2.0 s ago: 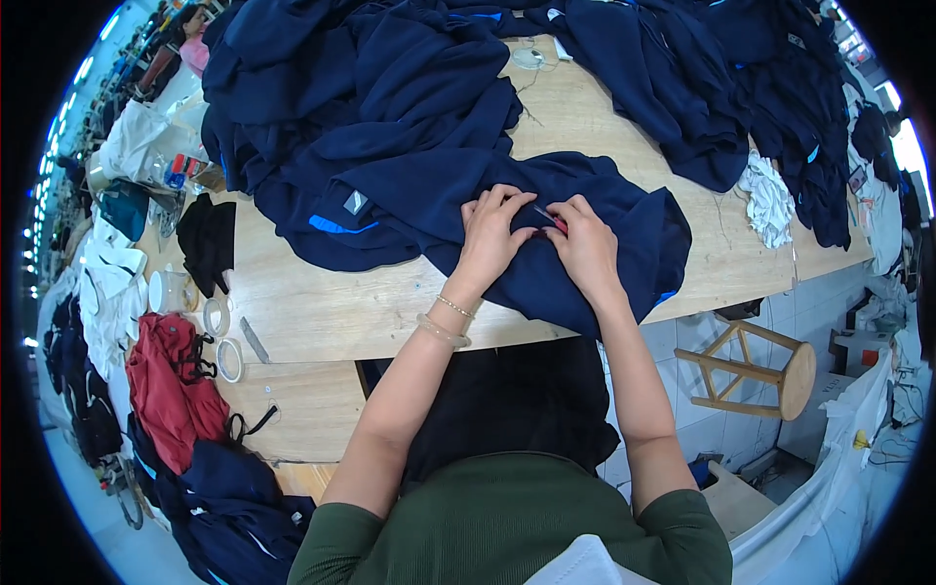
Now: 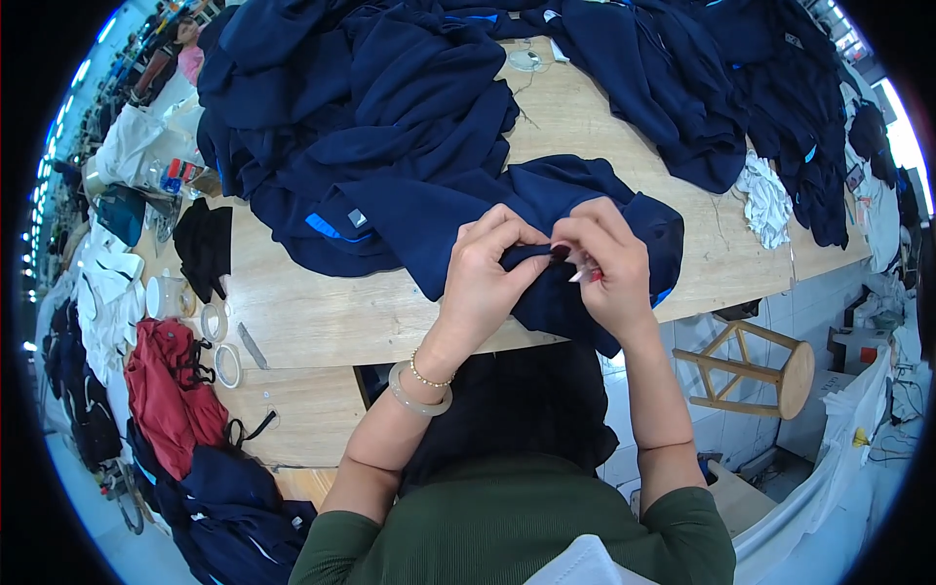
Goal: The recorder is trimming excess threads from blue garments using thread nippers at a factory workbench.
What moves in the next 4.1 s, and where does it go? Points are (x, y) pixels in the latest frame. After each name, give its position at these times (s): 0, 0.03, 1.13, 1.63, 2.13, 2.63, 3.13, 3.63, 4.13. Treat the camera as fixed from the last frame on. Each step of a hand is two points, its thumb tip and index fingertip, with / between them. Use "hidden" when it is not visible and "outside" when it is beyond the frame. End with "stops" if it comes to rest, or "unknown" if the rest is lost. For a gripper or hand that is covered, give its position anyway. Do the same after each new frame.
red-handled thread nippers: (586, 272) (594, 263) (598, 267) (588, 268) (598, 265) (584, 264) (586, 270) (580, 266) (756, 241)
left hand: (543, 261)/(537, 247) (544, 261)/(537, 247) (546, 265)/(538, 253) (544, 266)/(537, 250) (546, 268)/(539, 252) (541, 262)/(537, 249) (547, 263)/(542, 250) (547, 266)/(542, 251) (495, 426)/(502, 428)
right hand: (573, 245)/(559, 238) (574, 245)/(557, 240) (584, 276)/(600, 246) (575, 280)/(588, 245) (581, 275)/(597, 244) (570, 276)/(584, 243) (570, 284)/(582, 252) (569, 274)/(580, 246) (743, 235)/(733, 223)

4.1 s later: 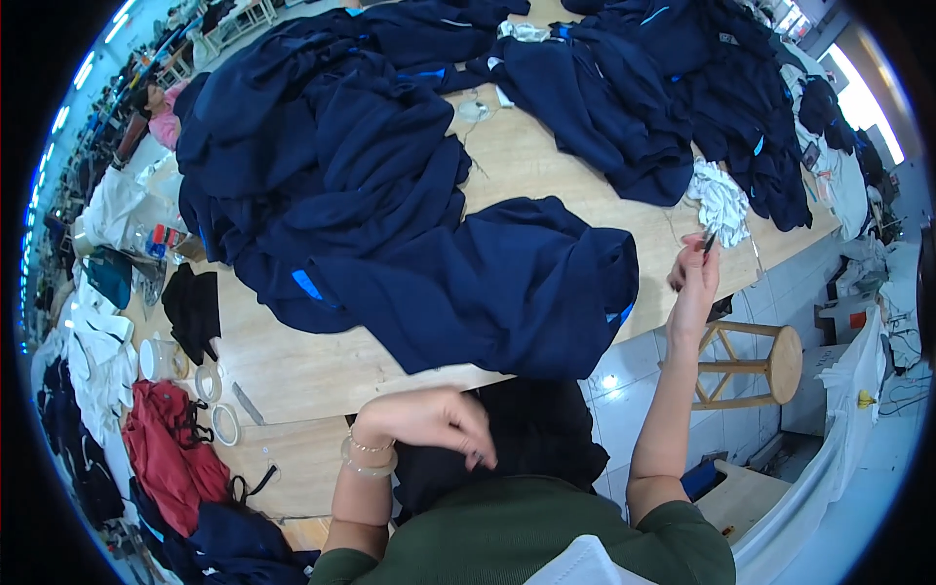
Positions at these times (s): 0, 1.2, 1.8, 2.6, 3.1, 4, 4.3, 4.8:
red-handled thread nippers: (708, 244) hidden hidden (711, 203) hidden hidden hidden (585, 301)
navy garment with blue trim: (497, 292) (848, 192) (666, 40) (599, 101) stops
navy garment with blue trim: (366, 168) (366, 168) (366, 168) (366, 168) (366, 168) (366, 168) (366, 168) (358, 199)
left hand: (481, 457)/(488, 458) (477, 391)/(492, 376) (475, 379)/(489, 367) (459, 366)/(470, 358) (454, 341)/(447, 310) (459, 341)/(452, 312) (451, 343)/(444, 317) (297, 247)/(280, 240)

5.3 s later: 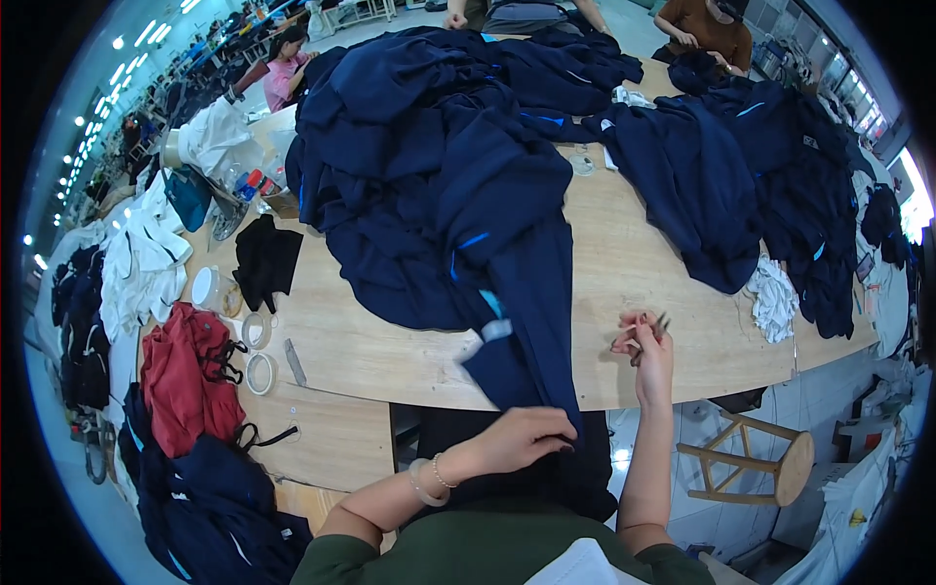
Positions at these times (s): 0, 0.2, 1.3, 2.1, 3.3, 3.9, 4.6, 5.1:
red-handled thread nippers: (654, 332) (620, 323) (525, 148) hidden (661, 334) stops
navy garment with blue trim: (512, 249) (507, 257) (228, 158) (544, 325) (520, 323) (525, 332) (486, 303) (499, 183)
left hand: (564, 450)/(570, 438) (562, 427)/(571, 410) (189, 206)/(213, 150) (548, 312)/(543, 294) (459, 196)/(465, 200) (423, 295)/(421, 282) (401, 164)/(420, 127) (345, 87)/(368, 76)
right hand: (642, 315)/(624, 320) (607, 318)/(595, 309) (504, 158)/(484, 134) (608, 349)/(597, 345) (612, 234)/(609, 228) (602, 229)/(597, 226) (468, 228)/(449, 210) (582, 223)/(570, 199)

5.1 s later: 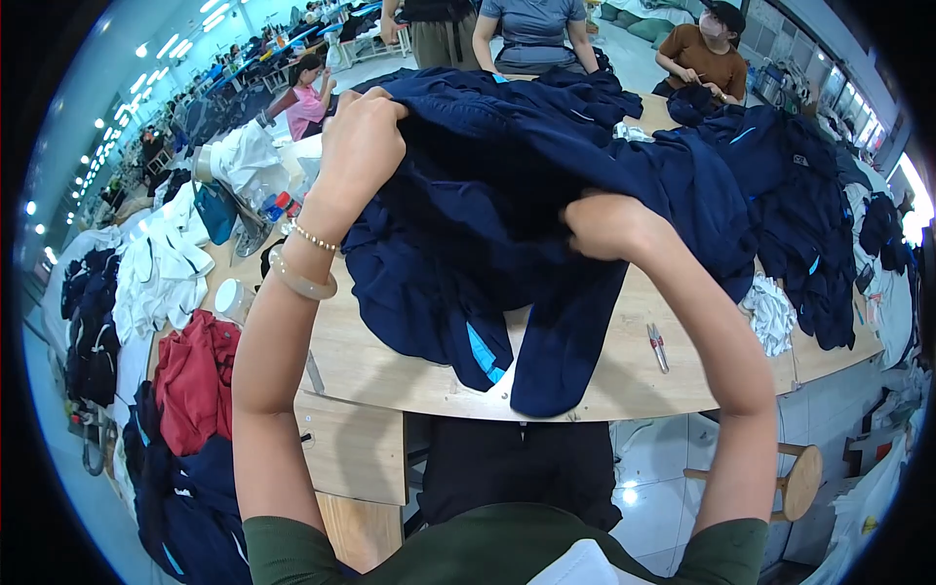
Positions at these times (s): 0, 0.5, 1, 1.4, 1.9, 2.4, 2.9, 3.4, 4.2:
red-handled thread nippers: (657, 347) (657, 347) (657, 347) (657, 347) (657, 347) (659, 346) (682, 328) (570, 337) (552, 329)
navy garment with blue trim: (512, 212) (520, 257) (556, 225) (539, 277) (572, 314) (534, 369) (532, 365) (537, 355) (538, 355)
left hand: (384, 122)/(402, 114) (384, 162)/(413, 167) (380, 139)/(381, 149) (186, 302)/(214, 263) (371, 375)/(359, 375) (456, 344)/(451, 331) (470, 336)/(471, 328) (515, 338)/(494, 282) (522, 341)/(501, 285)
right hand: (585, 247)/(574, 227) (653, 319)/(660, 294) (746, 249)/(772, 236) (895, 234)/(880, 232) (604, 128)/(595, 128) (665, 358)/(672, 343) (688, 340)/(690, 338) (567, 354)/(579, 340) (546, 349)/(560, 332)

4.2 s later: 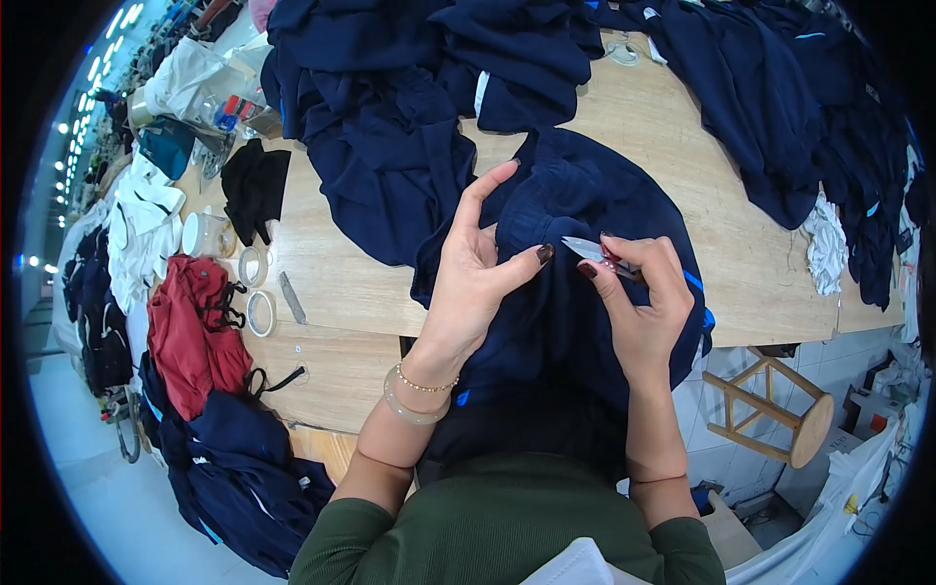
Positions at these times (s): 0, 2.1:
navy garment with blue trim: (570, 278) (648, 523)
left hand: (547, 258)/(514, 169) (285, 303)/(265, 244)

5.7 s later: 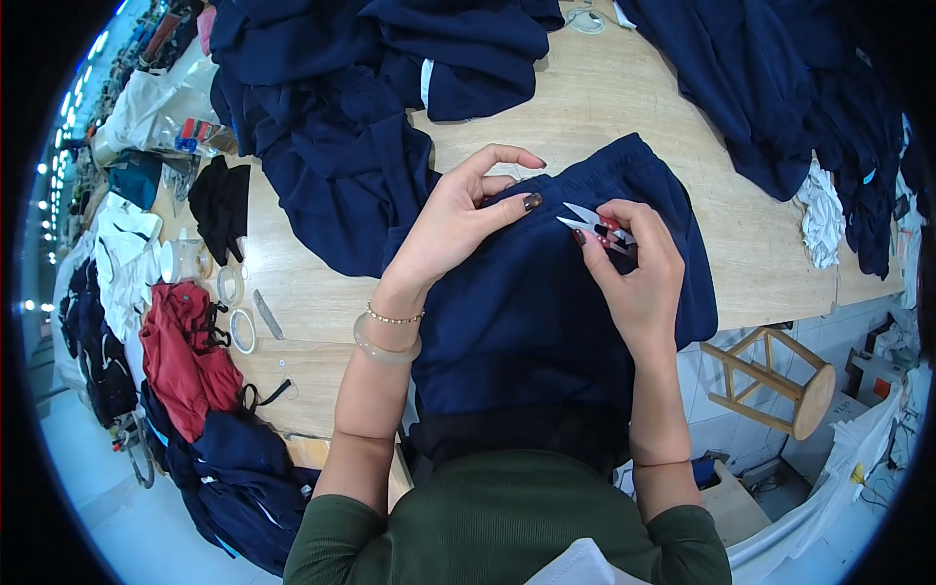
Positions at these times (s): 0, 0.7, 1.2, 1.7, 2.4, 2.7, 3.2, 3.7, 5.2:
red-handled thread nippers: (597, 225) (583, 223) (657, 213) (645, 184) (566, 217) (562, 207) (588, 169) (615, 155) (571, 189)
left hand: (531, 202)/(540, 168) (530, 208)/(541, 170) (525, 203)/(534, 169) (522, 200)/(530, 165) (517, 201)/(528, 164) (515, 191)/(523, 159) (511, 195)/(520, 167) (520, 180)/(520, 181) (458, 140)/(466, 122)
right hand: (583, 232)/(603, 215) (573, 230)/(589, 214) (620, 212)/(618, 185) (613, 184)/(599, 186) (547, 218)/(555, 218) (550, 204)/(559, 206) (564, 188)/(563, 194) (606, 166)/(610, 164) (570, 198)/(579, 183)

